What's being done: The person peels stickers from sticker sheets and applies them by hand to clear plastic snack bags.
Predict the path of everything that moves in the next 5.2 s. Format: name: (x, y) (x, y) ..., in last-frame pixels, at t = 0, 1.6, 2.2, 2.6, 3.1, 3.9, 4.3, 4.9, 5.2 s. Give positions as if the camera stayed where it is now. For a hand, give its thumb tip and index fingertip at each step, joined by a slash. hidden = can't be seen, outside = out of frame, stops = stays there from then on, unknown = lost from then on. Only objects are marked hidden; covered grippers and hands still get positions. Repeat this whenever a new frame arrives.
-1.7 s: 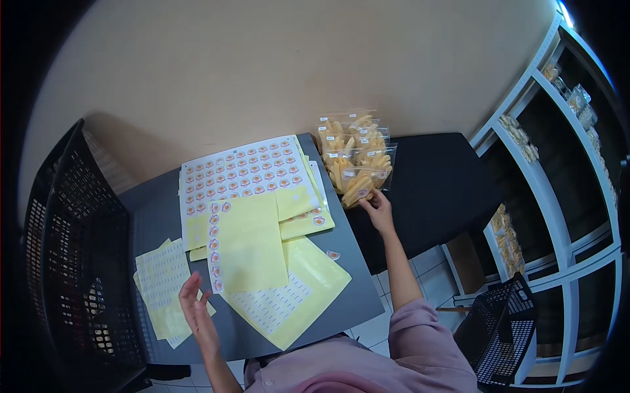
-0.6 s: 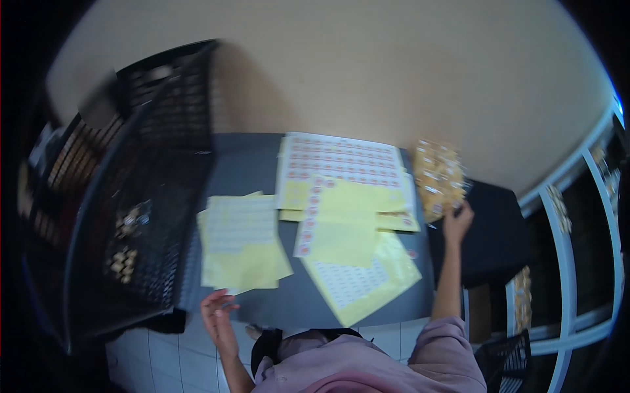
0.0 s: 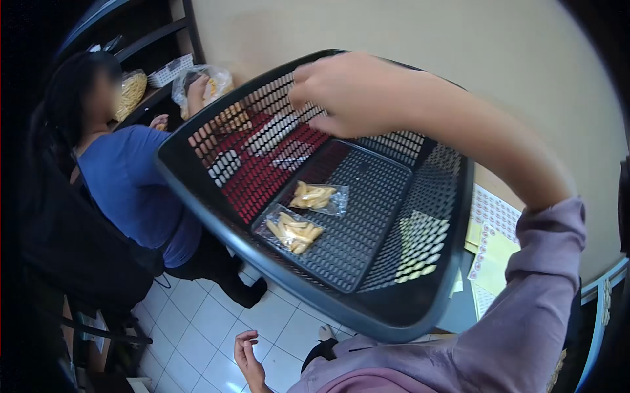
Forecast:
clear bag of yellow snack sticks: (317, 197) hidden (517, 273) (505, 276) (498, 276) (497, 280) (496, 284) stops

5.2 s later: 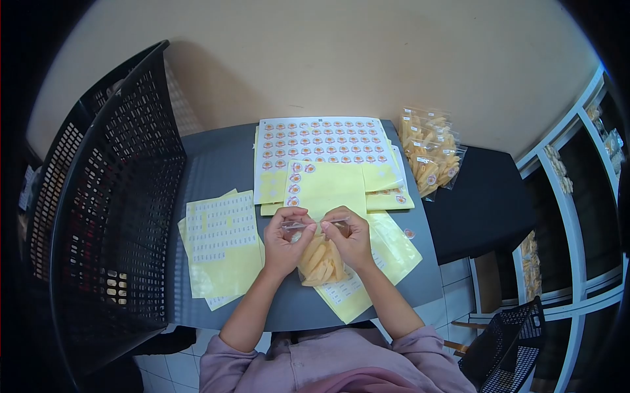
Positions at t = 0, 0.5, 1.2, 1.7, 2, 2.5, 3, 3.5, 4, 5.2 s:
clear bag of yellow snack sticks: (320, 256) (317, 256) (314, 257) (315, 256) (315, 255) (315, 254) (318, 243) (319, 247) stops
left hand: (313, 226)/(303, 211) (313, 228)/(300, 209) (312, 228)/(287, 193) (312, 228)/(288, 194) (311, 226)/(287, 193) (308, 223)/(286, 192) (291, 214)/(265, 185) (297, 222)/(273, 197) (304, 225)/(273, 188) (312, 230)/(279, 189)
right hand: (323, 226)/(323, 223) (321, 227)/(322, 224) (319, 228)/(320, 223) (322, 224)/(322, 222) (324, 224)/(323, 223) (333, 218)/(322, 219) (343, 212)/(330, 211) (322, 230)/(344, 185) (320, 229)/(334, 198) (321, 232)/(337, 200)

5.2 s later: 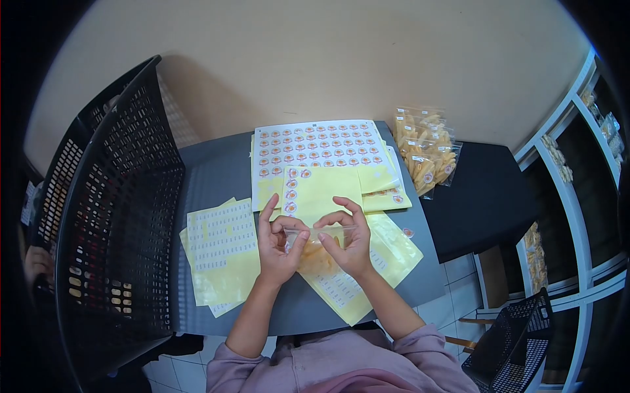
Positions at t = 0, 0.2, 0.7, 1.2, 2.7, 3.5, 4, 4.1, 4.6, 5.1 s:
clear bag of yellow snack sticks: (315, 253) (315, 255) (307, 248) (253, 227) (253, 226) (257, 232) (295, 227) (295, 229) stops
yellow backing sheet with a strip of round stickers: (321, 197) (321, 197) (321, 197) (321, 197) (320, 213) (317, 217) (331, 220) stops
round logo sticker: (305, 173) (305, 173) (305, 173) (303, 172) (303, 173) (304, 176) (304, 208) (297, 221) (294, 226) (293, 227)
left hand: (308, 234)/(274, 196) (309, 234)/(271, 194) (301, 233)/(304, 218) (252, 207)/(282, 204) (255, 208)/(277, 210) (254, 207)/(280, 196) (274, 208)/(279, 203) (275, 208)/(280, 203) (275, 209)/(284, 198) (274, 209)/(283, 197)
right hand: (317, 235)/(331, 203) (318, 236)/(332, 202) (330, 219)/(346, 193) (313, 175)/(306, 170) (313, 171)/(310, 176) (304, 175)/(307, 174) (309, 205)/(313, 198) (302, 222)/(305, 213) (300, 224)/(302, 218) (300, 225)/(301, 218)

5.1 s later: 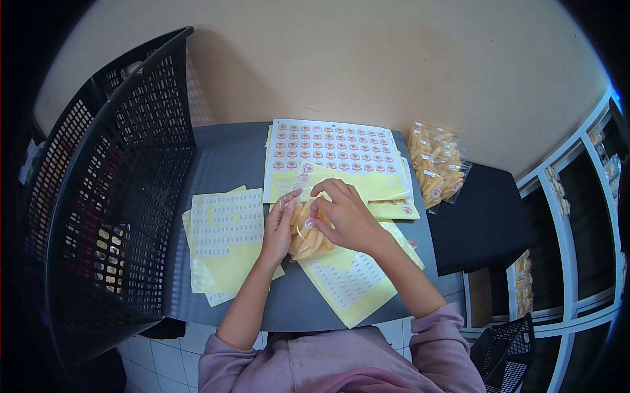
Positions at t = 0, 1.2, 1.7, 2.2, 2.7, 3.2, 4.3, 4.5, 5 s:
clear bag of yellow snack sticks: (308, 230) (312, 213) (314, 215) (312, 214) (318, 221) (326, 224) (337, 231) (333, 232) (326, 226)
round logo sticker: (310, 224) (316, 219) (317, 220) (304, 210) (314, 219) (321, 225) (339, 238) (343, 240) (338, 236)
small white label sticker: hidden hidden hidden hidden hidden (372, 250) (385, 229) (341, 214) (332, 203)
left hand: (290, 203)/(299, 192) (308, 213)/(297, 185) (321, 224)/(304, 187) (299, 212)/(314, 200) (313, 221)/(320, 207) (323, 228)/(319, 205) (338, 241)/(315, 200) (343, 246)/(318, 201) (338, 243)/(312, 200)
right hand: (316, 223)/(319, 215) (318, 226)/(340, 181) (329, 221)/(344, 178) (387, 255)/(397, 235) (367, 259)/(380, 241) (375, 253)/(378, 244) (386, 234)/(388, 232) (349, 217)/(351, 213) (330, 206)/(332, 205)

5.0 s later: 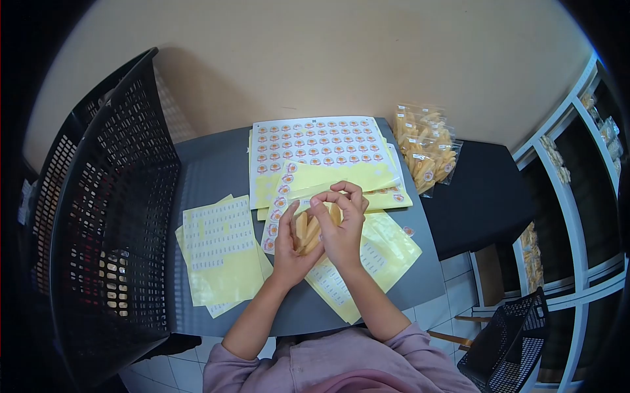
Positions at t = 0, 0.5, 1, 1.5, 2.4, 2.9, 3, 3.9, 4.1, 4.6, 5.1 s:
clear bag of yellow snack sticks: (310, 226) (310, 223) (310, 225) (310, 227) (314, 225) (285, 212) (278, 210) (449, 176) stops
round logo sticker: (324, 235) (318, 231) hidden hidden hidden (287, 213) (283, 213) (453, 182) (453, 180) hidden hidden
small white label sticker: (312, 202) (315, 200) (305, 206) (297, 208) (301, 208) (253, 184) (243, 183) (450, 159) (447, 159) hidden hidden
left hand: (326, 241)/(294, 202) (319, 236)/(287, 197) (321, 240)/(292, 203) (322, 242)/(294, 203) (326, 244)/(298, 204) (288, 216)/(255, 191) (281, 215)/(249, 192) (280, 228)/(240, 187) (264, 250)/(221, 211) (234, 311)/(224, 299) (175, 372)/(177, 368)
right hand: (310, 206)/(313, 204) (322, 202)/(324, 199) (304, 208)/(309, 205) (300, 211)/(308, 208) (306, 210)/(329, 194) (303, 211)/(315, 190) (294, 218)/(303, 197) (455, 185)/(457, 181) (454, 180)/(456, 173) (488, 141)/(496, 135) unknown

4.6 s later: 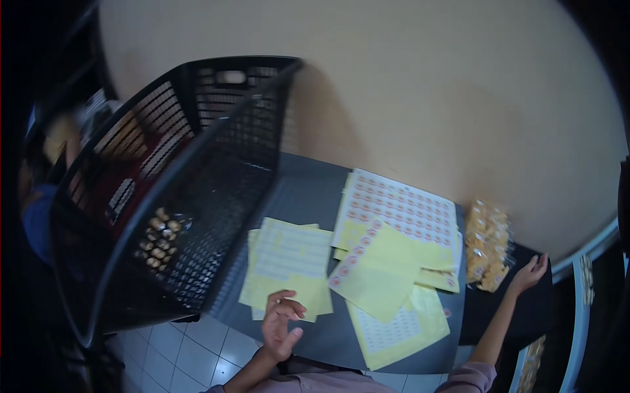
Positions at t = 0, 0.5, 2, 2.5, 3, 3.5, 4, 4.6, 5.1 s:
clear bag of yellow snack sticks: (167, 226) (167, 226) (130, 147) (262, 97) (364, 313) (364, 268) (363, 277) (378, 271) (380, 274)
left hand: (299, 328)/(294, 316) (184, 344)/(187, 342) (158, 343)/(151, 334) (242, 368)/(241, 351) (373, 327)/(357, 275) (375, 302)/(338, 242) (366, 251)/(369, 238) (388, 246)/(385, 219) (390, 251)/(383, 224)
right hand: (536, 257)/(544, 253) (84, 159)/(84, 159) (142, 143)/(117, 138) (335, 85)/(261, 49) (389, 312)/(360, 293) (383, 275)/(399, 240) (390, 254)/(386, 244) (398, 250)/(401, 243) (396, 254)/(399, 250)

